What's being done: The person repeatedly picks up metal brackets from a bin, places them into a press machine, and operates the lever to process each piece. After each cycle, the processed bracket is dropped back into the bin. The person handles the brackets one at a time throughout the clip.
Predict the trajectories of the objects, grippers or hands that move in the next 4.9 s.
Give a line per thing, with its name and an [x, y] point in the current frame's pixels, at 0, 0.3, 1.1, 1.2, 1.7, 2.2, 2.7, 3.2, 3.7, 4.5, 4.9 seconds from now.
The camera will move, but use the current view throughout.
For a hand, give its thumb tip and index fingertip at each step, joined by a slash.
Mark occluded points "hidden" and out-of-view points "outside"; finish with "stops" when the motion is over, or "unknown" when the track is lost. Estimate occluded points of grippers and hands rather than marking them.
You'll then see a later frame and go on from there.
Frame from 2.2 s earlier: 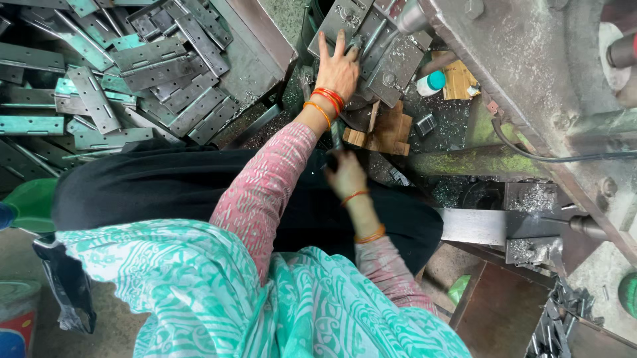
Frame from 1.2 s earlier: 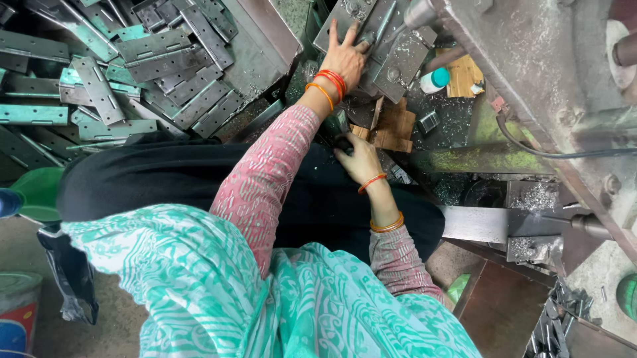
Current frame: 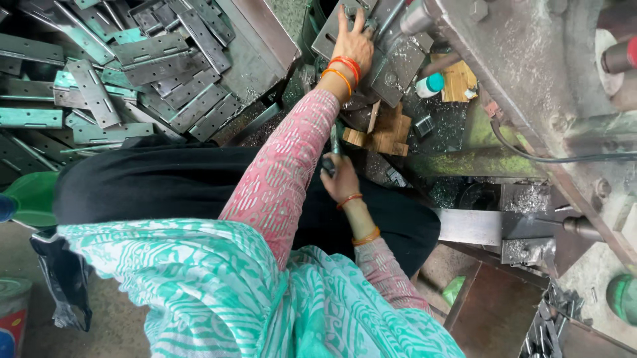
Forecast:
steel hinge bracket with holes: [390, 22] [369, 47] [364, 94] [370, 93] [361, 69] [367, 64] [372, 47] [371, 44] [376, 42] [380, 36] [380, 27]
left hand: [367, 50]/[367, 41] [343, 85]/[341, 77] [336, 93]/[338, 81] [343, 87]/[348, 75] [343, 96]/[344, 70] [342, 89]/[344, 79] [351, 69]/[350, 63] [351, 74]/[352, 64] [351, 72]/[353, 63] [353, 64]/[355, 52] [361, 63]/[361, 53]
right hand: [324, 168]/[327, 153] [327, 161]/[331, 147] [368, 122]/[374, 111] [381, 112]/[384, 106] [347, 106]/[350, 86] [318, 176]/[326, 156] [323, 166]/[332, 147] [327, 164]/[333, 148] [321, 173]/[325, 156] [327, 166]/[331, 151] [319, 174]/[323, 160]

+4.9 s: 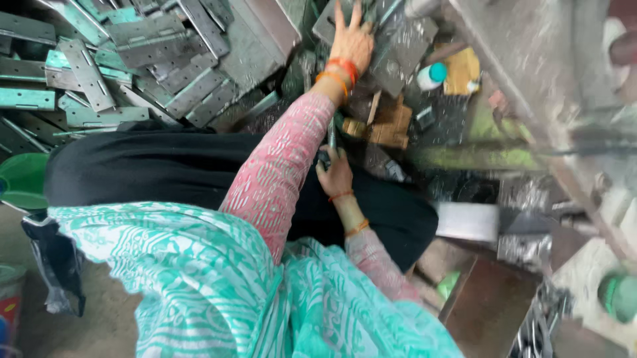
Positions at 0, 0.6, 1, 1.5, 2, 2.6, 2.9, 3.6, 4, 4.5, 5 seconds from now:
metal crank lever with black grip: [332, 132] [325, 114] [327, 114] [329, 114] [326, 112] [327, 111] [327, 112] [332, 111] [341, 102] [347, 90] [347, 110]
steel hinge bracket with holes: [389, 14] [146, 60] [151, 58] hidden hidden hidden hidden hidden hidden hidden hidden
steel hinge bracket with holes: hidden hidden hidden hidden hidden [204, 61] [201, 63] [191, 66] [201, 49] [214, 25] [345, 34]
left hand: [368, 50]/[369, 41] [191, 70]/[194, 65] [203, 87]/[202, 79] [142, 58]/[112, 49] [175, 58]/[168, 47] [201, 70]/[189, 49] [203, 72]/[203, 55] [229, 70]/[232, 63] [223, 66]/[224, 36] [222, 44]/[217, 16] [340, 54]/[347, 21]
right hand: [321, 162]/[326, 148] [323, 143]/[327, 130] [322, 141]/[326, 128] [324, 143]/[328, 129] [322, 142]/[327, 127] [322, 142]/[326, 128] [321, 142]/[326, 128] [326, 140]/[330, 126] [331, 135]/[338, 121] [336, 123]/[343, 108] [334, 144]/[342, 128]

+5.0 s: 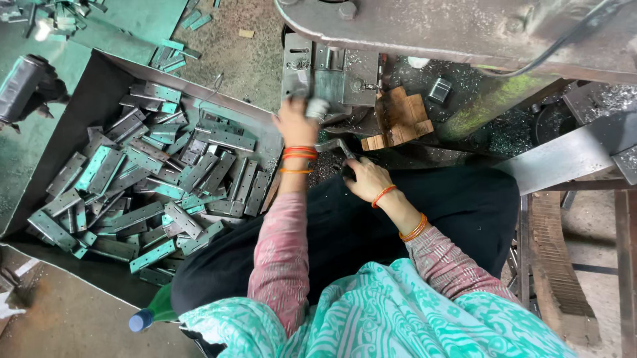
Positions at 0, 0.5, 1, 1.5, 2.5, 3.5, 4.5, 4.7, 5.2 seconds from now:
metal crank lever with black grip: [343, 147] [344, 150] [347, 163] [342, 145] [344, 157] [345, 166] [347, 162] [340, 153] [342, 151]
steel hinge bracket with holes: [305, 101] [328, 83] [327, 74] [330, 74] [328, 70] [328, 72] [331, 64] [326, 72] [326, 99]
left hand: [312, 115]/[299, 94] [322, 125]/[332, 103] [326, 114]/[330, 93] [323, 100]/[324, 93] [319, 103]/[319, 90] [322, 92]/[321, 78] [320, 86]/[319, 76] [321, 97]/[317, 88] [316, 131]/[316, 121]
right hand: [347, 181]/[348, 163] [345, 187]/[348, 166] [349, 198]/[347, 182] [344, 178]/[347, 159] [348, 192]/[347, 170] [344, 194]/[345, 176] [349, 193]/[346, 177] [343, 183]/[344, 167] [339, 178]/[344, 164]

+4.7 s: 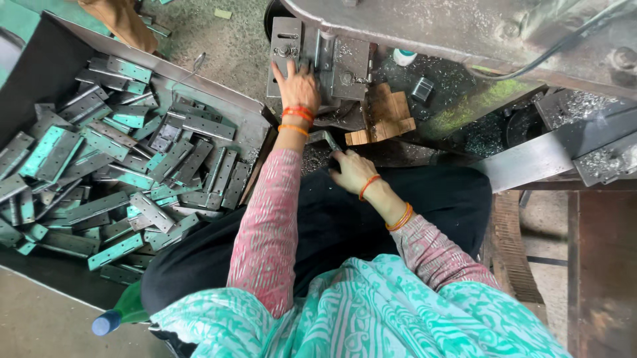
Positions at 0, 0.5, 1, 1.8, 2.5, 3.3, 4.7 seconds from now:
steel hinge bracket with holes: [320, 55] [319, 84] [322, 83] [334, 79] [326, 76] [324, 65] [326, 52]
left hand: [313, 81]/[309, 71] [307, 118]/[307, 107] [315, 113]/[313, 103] [296, 84]/[287, 60] [309, 108]/[315, 89] [314, 93]/[312, 85] [316, 83]/[316, 67]
right hand: [333, 173]/[335, 157] [330, 169]/[335, 154] [333, 157]/[339, 144] [359, 93]/[364, 87] [339, 183]/[339, 160] [339, 185]/[339, 165] [338, 179]/[338, 158]

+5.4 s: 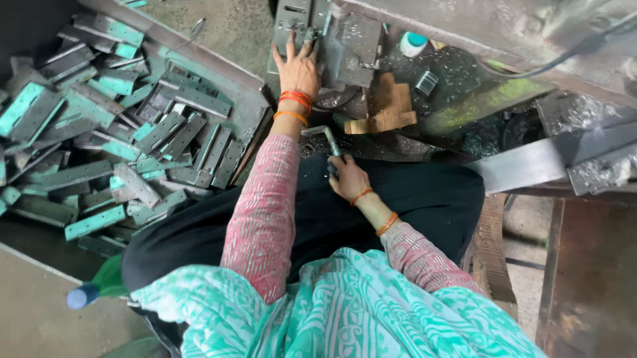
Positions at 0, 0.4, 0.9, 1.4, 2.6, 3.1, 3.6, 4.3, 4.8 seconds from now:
metal crank lever with black grip: [332, 142] [310, 132] [305, 135] [314, 135] [321, 137] [327, 150] [327, 149] [323, 156] [326, 137]
steel hinge bracket with holes: [327, 38] [176, 127] hidden hidden hidden hidden hidden hidden hidden
steel hinge bracket with holes: hidden hidden [204, 146] [208, 110] [320, 64] [320, 62] [323, 45] [323, 47] [327, 32]
left hand: [313, 65]/[315, 38] [196, 134]/[187, 123] [212, 155]/[202, 139] [224, 117]/[197, 105] [308, 104]/[306, 82] [309, 102]/[308, 84] [309, 81]/[309, 69] [315, 75]/[315, 60] [317, 58]/[317, 45]
right hand: [332, 177]/[332, 158] [315, 158]/[316, 146] [309, 161]/[312, 147] [316, 162]/[319, 149] [317, 168]/[324, 149] [325, 187]/[326, 169] [325, 180]/[325, 164] [321, 191]/[321, 173] [326, 172]/[331, 153]

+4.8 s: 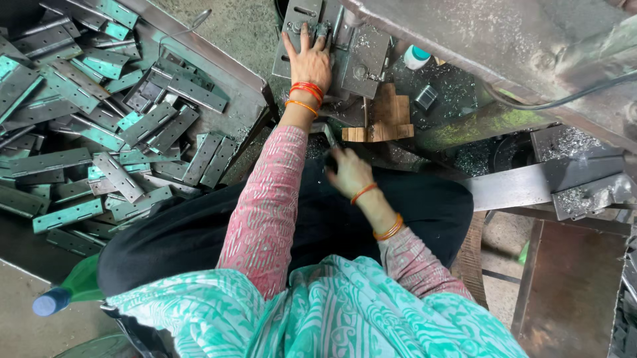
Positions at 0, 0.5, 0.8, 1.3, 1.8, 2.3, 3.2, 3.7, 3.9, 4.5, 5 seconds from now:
steel hinge bracket with holes: [337, 30] [338, 24] [329, 69] [338, 26] [330, 78] [307, 93] [329, 65] [335, 56] [332, 54] [335, 41] [339, 25]
left hand: [326, 56]/[326, 42] [324, 57]/[321, 52] [316, 106]/[314, 76] [327, 47]/[324, 41] [314, 114]/[316, 93] [301, 96]/[296, 88] [319, 99]/[318, 80] [316, 91]/[320, 78] [317, 86]/[319, 77] [322, 73]/[323, 61] [326, 68]/[327, 55]
right hand: [327, 173]/[332, 154] [329, 175]/[330, 154] [325, 161]/[330, 145] [327, 156]/[334, 139] [329, 156]/[335, 143] [339, 138]/[346, 122] [325, 127]/[328, 103] [327, 181]/[329, 165] [330, 168]/[333, 150] [328, 171]/[333, 155] [328, 177]/[329, 159]

